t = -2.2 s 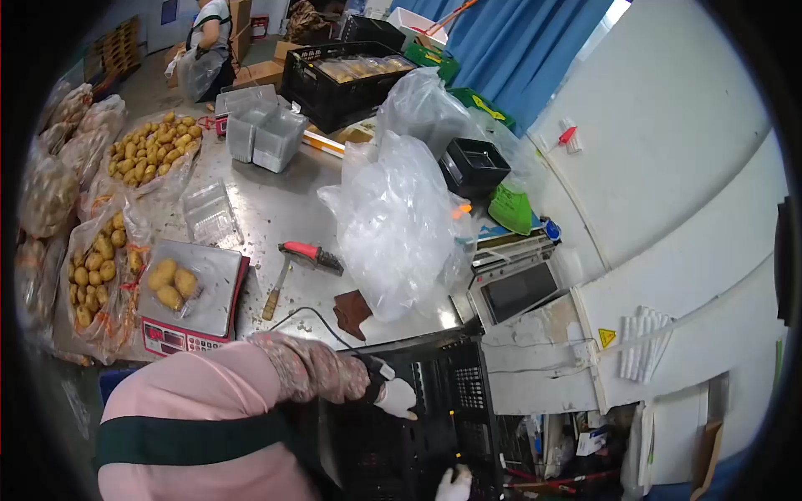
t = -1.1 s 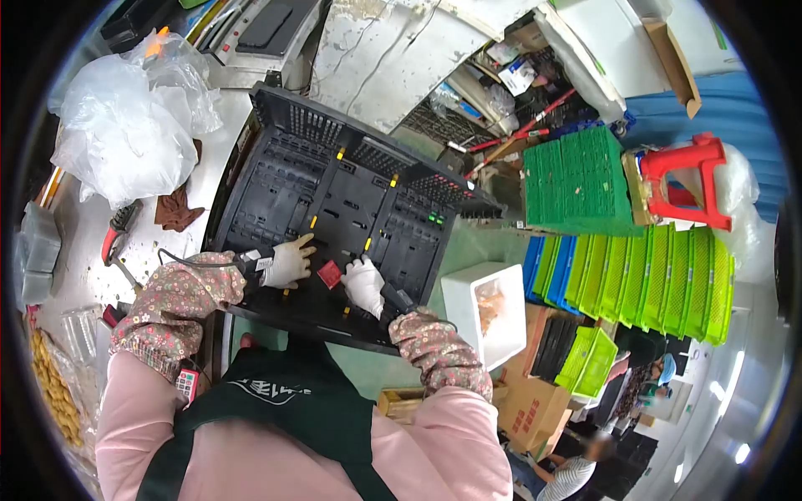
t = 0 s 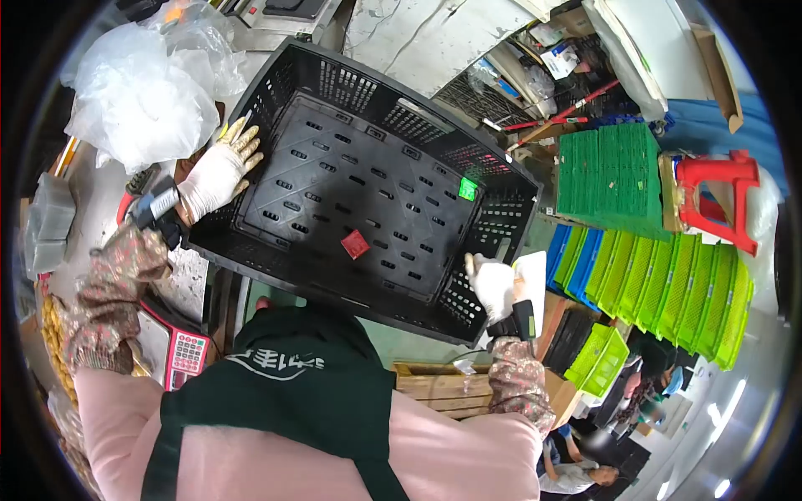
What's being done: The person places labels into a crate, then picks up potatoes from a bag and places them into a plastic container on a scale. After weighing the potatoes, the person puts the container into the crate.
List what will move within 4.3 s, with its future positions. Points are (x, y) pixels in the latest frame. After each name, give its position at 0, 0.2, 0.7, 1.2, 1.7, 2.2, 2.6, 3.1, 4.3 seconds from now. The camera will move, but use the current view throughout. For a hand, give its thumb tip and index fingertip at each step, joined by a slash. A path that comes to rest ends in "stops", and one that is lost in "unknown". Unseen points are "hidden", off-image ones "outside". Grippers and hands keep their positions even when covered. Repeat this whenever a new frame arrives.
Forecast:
small red label packet: (355, 244) (355, 244) (352, 247) (411, 209) (436, 179) (432, 176) (423, 185) (369, 204) (279, 205)
left hand: (236, 170)/(249, 147) (260, 187)/(272, 160) (253, 231)/(250, 212) (249, 229)/(246, 215) (247, 227)/(246, 216) (244, 226)/(244, 216) (245, 226)/(243, 216) (255, 221)/(255, 210) (262, 214)/(267, 209)
right hand: (470, 259)/(480, 269) (446, 251)/(452, 254) (357, 238)/(353, 230) (414, 209)/(414, 208) (442, 182)/(436, 179) (441, 186)/(442, 183) (434, 194)/(433, 191) (393, 208)/(381, 200) (291, 218)/(286, 215)

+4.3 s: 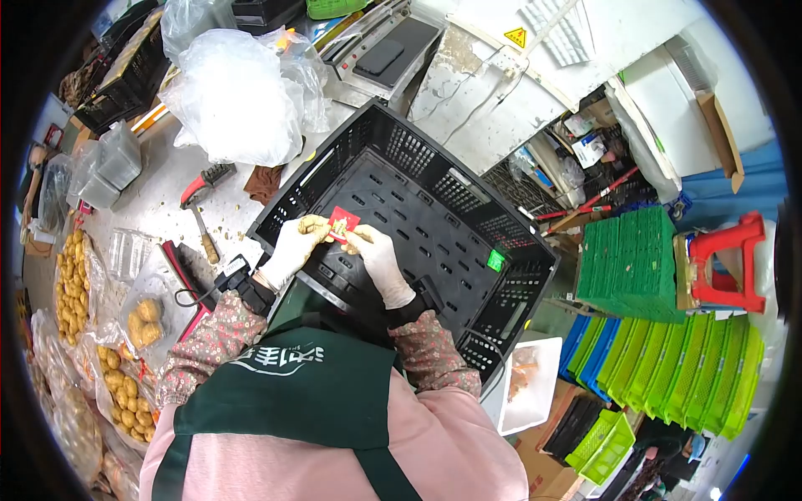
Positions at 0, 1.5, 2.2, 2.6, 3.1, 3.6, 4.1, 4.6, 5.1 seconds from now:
right hand: (350, 237)/(346, 235) (354, 235)/(350, 233) (358, 234)/(351, 233) (356, 236)/(349, 236) (354, 236)/(348, 236) (465, 233)/(465, 236) (486, 261)/(494, 269) (481, 273)/(491, 275) (497, 248)/(495, 249)

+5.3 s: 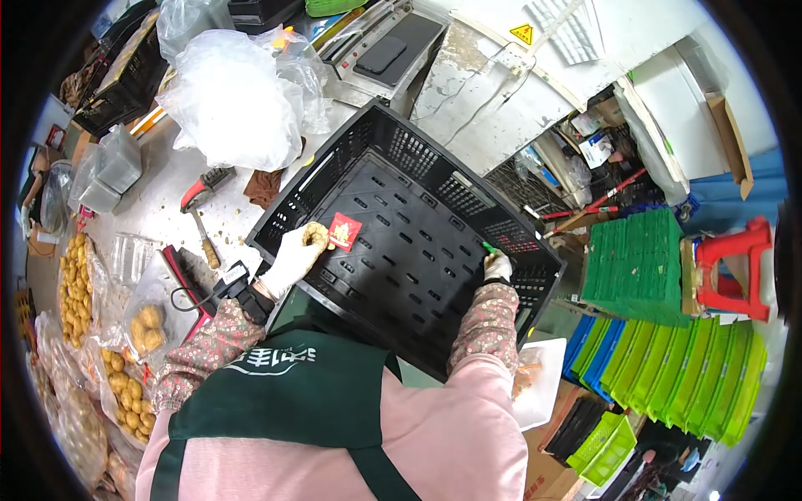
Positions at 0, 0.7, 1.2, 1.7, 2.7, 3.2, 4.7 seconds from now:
small green label packet: (489, 248) (405, 256) (416, 296) (412, 284) (404, 268) (411, 265) (403, 261)
right hand: (496, 245)/(493, 247) (409, 252)/(407, 242) (411, 270)/(410, 265) (408, 264)/(404, 255) (399, 256)/(397, 252) (407, 256)/(404, 252) (403, 258)/(390, 250)

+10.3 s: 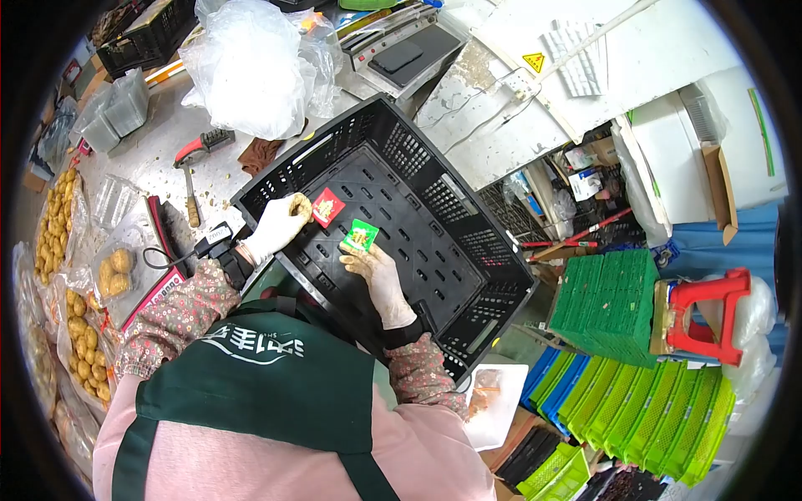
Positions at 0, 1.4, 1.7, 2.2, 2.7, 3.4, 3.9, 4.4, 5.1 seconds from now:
small red label packet: (327, 208) (327, 209) (332, 226) (337, 239) (474, 297) hidden hidden hidden hidden
small green label packet: (361, 235) (358, 234) (351, 240) (353, 237) (496, 303) hidden hidden hidden hidden
left hand: (306, 213)/(307, 213) (306, 213)/(305, 216) (316, 226)/(314, 223) (322, 239)/(321, 235) (321, 237)/(319, 239) (319, 236)/(318, 236) (276, 232)/(278, 233) (141, 308)/(147, 309) (119, 296)/(123, 289)
right hand: (361, 250)/(352, 241) (359, 250)/(348, 240) (355, 252)/(345, 244) (352, 249)/(342, 247) (486, 319)/(477, 313) (504, 378)/(505, 364) (346, 262)/(337, 249) (239, 252)/(234, 248) (114, 245)/(124, 231)

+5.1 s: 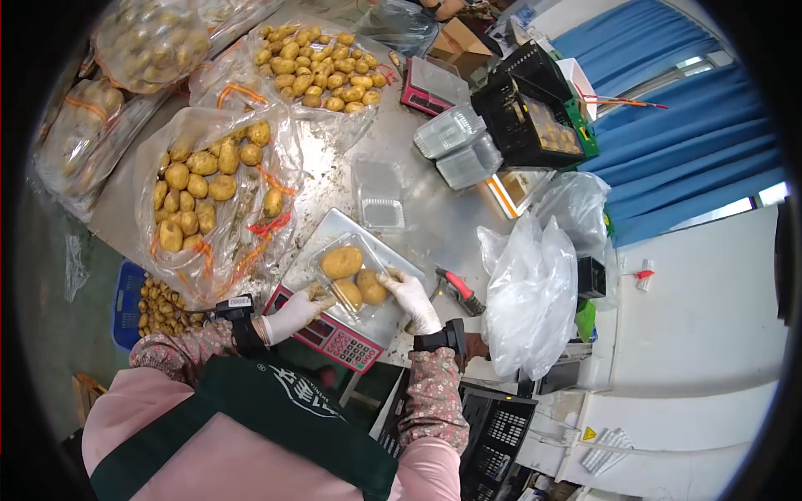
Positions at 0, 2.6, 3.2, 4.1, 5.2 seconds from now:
empty clear plastic container: (378, 197) (365, 277) (351, 285) stops
large yellow potato: hidden hidden (169, 234) (207, 246) (205, 263)
left hand: (333, 303)/(327, 283) (374, 296)/(378, 291) (180, 241)/(150, 224) (213, 263)/(188, 223) (214, 284)/(207, 246)
right hand: (383, 275)/(390, 269) (519, 376)/(520, 373) (417, 314)/(414, 307) (204, 263)/(216, 223) (212, 240)/(219, 240)

